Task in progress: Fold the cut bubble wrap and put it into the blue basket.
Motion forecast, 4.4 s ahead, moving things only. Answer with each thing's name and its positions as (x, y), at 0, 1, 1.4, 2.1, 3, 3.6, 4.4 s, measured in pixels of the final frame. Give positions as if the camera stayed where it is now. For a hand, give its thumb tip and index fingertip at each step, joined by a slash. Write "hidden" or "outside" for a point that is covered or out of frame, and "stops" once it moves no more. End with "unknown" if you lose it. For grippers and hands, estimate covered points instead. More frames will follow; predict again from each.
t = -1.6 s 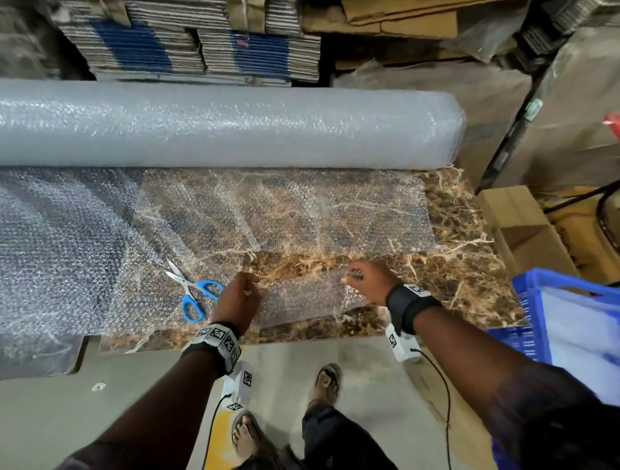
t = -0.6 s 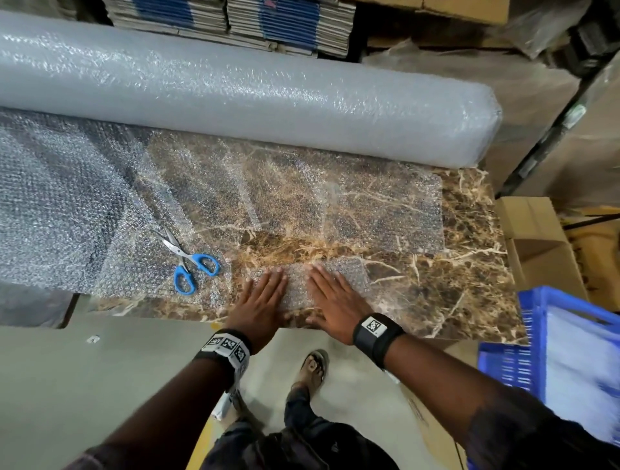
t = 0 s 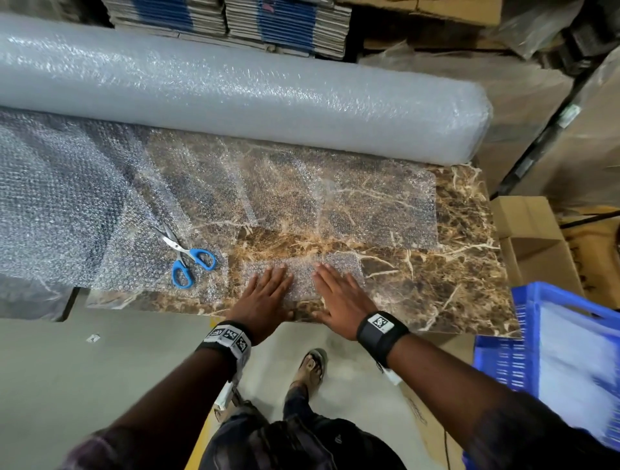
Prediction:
small cut piece of bubble wrap: (302, 278) (324, 321) (344, 385) outside (577, 453) (557, 449) outside
left hand: (294, 311)/(291, 272) (276, 317)/(277, 307) (280, 361)/(260, 352) outside/(458, 456) (559, 457)/(523, 425) (530, 441)/(507, 407) (482, 437)/(464, 395)
right hand: (314, 310)/(316, 272) (370, 317)/(370, 313) (408, 360)/(421, 345) outside outside/(605, 449) (598, 460)/(588, 440) (549, 454)/(568, 439)

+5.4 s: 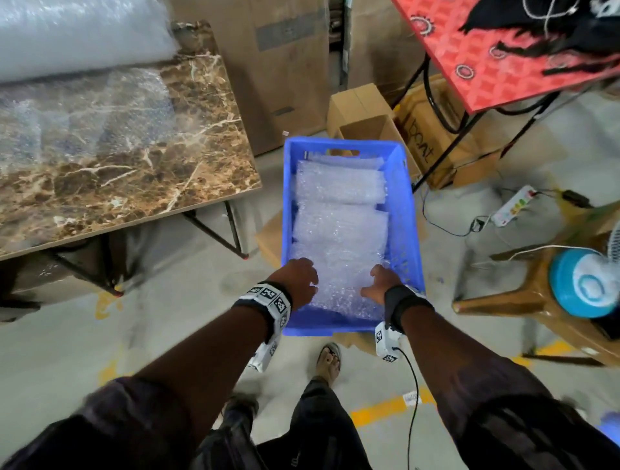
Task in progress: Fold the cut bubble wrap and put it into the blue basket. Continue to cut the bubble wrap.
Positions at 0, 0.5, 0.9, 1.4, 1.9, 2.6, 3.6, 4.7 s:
small cut piece of bubble wrap: (344, 289) (347, 297) (344, 298) (342, 311) (337, 300) hidden hidden hidden
left hand: (314, 284)/(315, 276) (326, 314)/(315, 309) (327, 306)/(322, 303) (326, 313)/(320, 305) (324, 271)/(319, 274) outside/(8, 263) outside outside
right hand: (359, 292)/(374, 276) (374, 294)/(372, 277) (365, 302)/(367, 297) (353, 314)/(361, 309) (339, 284)/(346, 287) (81, 237)/(87, 241) outside outside

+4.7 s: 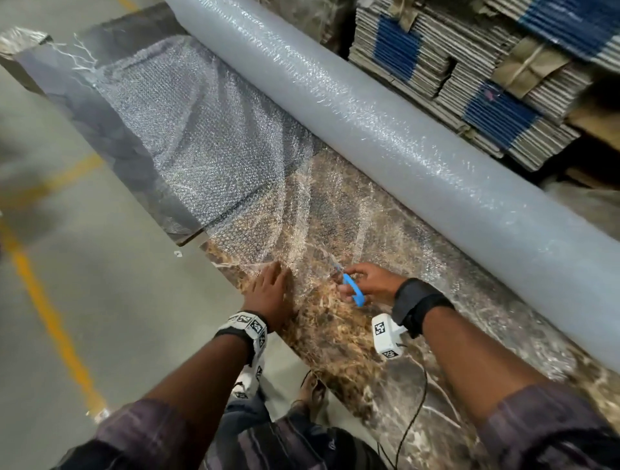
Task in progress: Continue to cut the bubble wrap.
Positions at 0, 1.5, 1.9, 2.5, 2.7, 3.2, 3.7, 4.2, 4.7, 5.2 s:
blue-handled scissors: (346, 280) (373, 282) (378, 286) (370, 284) (367, 277) (357, 270) (355, 270) stops
left hand: (296, 302)/(288, 266) (294, 308)/(286, 268) (308, 293)/(303, 266) (324, 266)/(320, 270) (323, 264)/(318, 268) (321, 266)/(317, 269) (320, 265)/(317, 269) (320, 266)/(316, 269) (321, 264)/(317, 263) (322, 268)/(319, 263)
right hand: (340, 290)/(342, 280) (364, 274)/(364, 288) (367, 282)/(367, 296) (363, 282)/(360, 296) (358, 271)/(357, 289) (349, 264)/(350, 282) (348, 271)/(353, 284) (342, 262)/(347, 282) (342, 263)/(346, 282) (344, 269)/(349, 280)

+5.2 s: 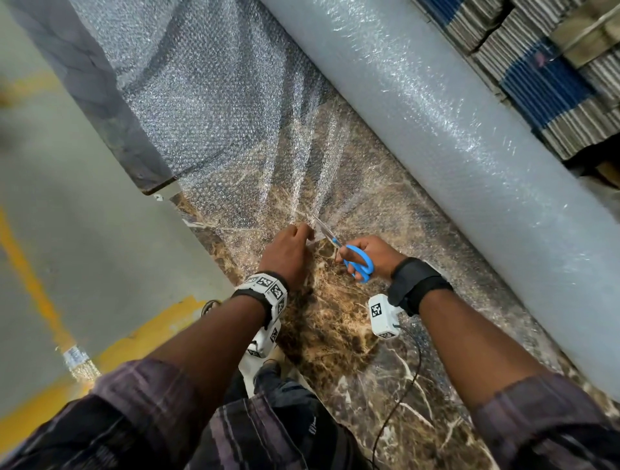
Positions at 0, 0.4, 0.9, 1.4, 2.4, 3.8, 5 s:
blue-handled scissors: (347, 252) (342, 247) (338, 240) (339, 240) (329, 222) (316, 204) (308, 189)
left hand: (311, 242)/(309, 237) (310, 256)/(311, 236) (310, 265)/(310, 236) stops
right hand: (337, 248)/(341, 261) (335, 237)/(336, 257) (327, 232)/(332, 251) (327, 235)/(332, 249) (318, 213)/(324, 235) (301, 200)/(314, 218) (294, 175)/(306, 203)

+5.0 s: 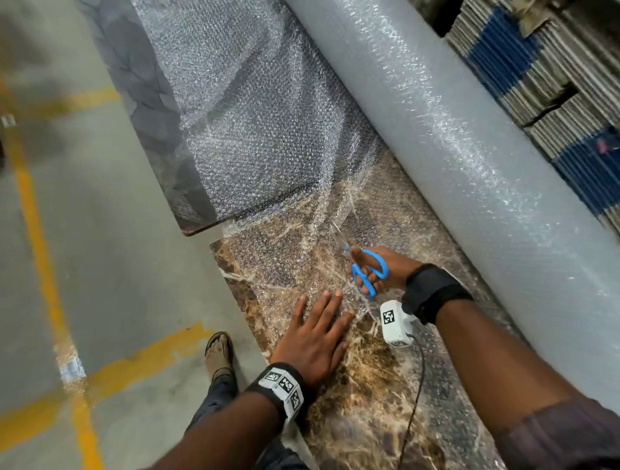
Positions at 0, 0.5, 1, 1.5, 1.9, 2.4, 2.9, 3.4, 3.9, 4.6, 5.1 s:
blue-handled scissors: (357, 261) (351, 254) (347, 247) (347, 246) (361, 276) (337, 301) (289, 294) (200, 280) (175, 289) (166, 278) (187, 257)
left hand: (346, 341)/(347, 311) (346, 340)/(347, 312) (347, 341)/(347, 311) (346, 340)/(347, 310) (351, 342)/(360, 309) (255, 255)/(278, 233) (210, 221)/(205, 227) (228, 220)/(208, 225) (232, 233)/(218, 235) (230, 231)/(218, 232) (226, 227)/(213, 227)
right hand: (349, 249)/(351, 271) (339, 248)/(345, 266) (338, 236)/(340, 260) (338, 237)/(343, 260) (339, 272)/(352, 286) (328, 311)/(338, 301) (273, 292)/(288, 287) (191, 267)/(191, 272) (169, 274)/(176, 277) (169, 265)/(161, 270) (195, 240)/(184, 249)

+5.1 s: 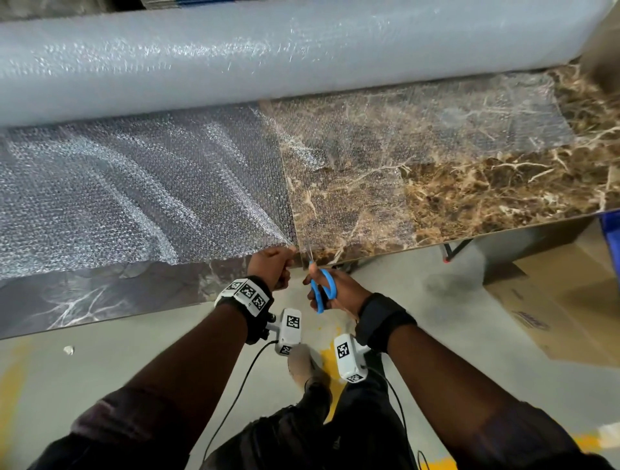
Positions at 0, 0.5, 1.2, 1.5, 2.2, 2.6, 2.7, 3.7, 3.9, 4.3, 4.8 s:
blue-handled scissors: (318, 278) (311, 276) (311, 277) (310, 282) (313, 278) (314, 280) (313, 279) (310, 265) (309, 264) (311, 259) (309, 249)
right hand: (309, 264)/(306, 284) (299, 269)/(300, 276) (303, 266)/(300, 279) (302, 270)/(300, 287) (301, 271)/(303, 274) (301, 273)/(303, 281) (299, 268)/(301, 283) (298, 260)/(297, 268) (299, 255)/(300, 272) (298, 243)/(301, 266) (293, 233)/(301, 256)

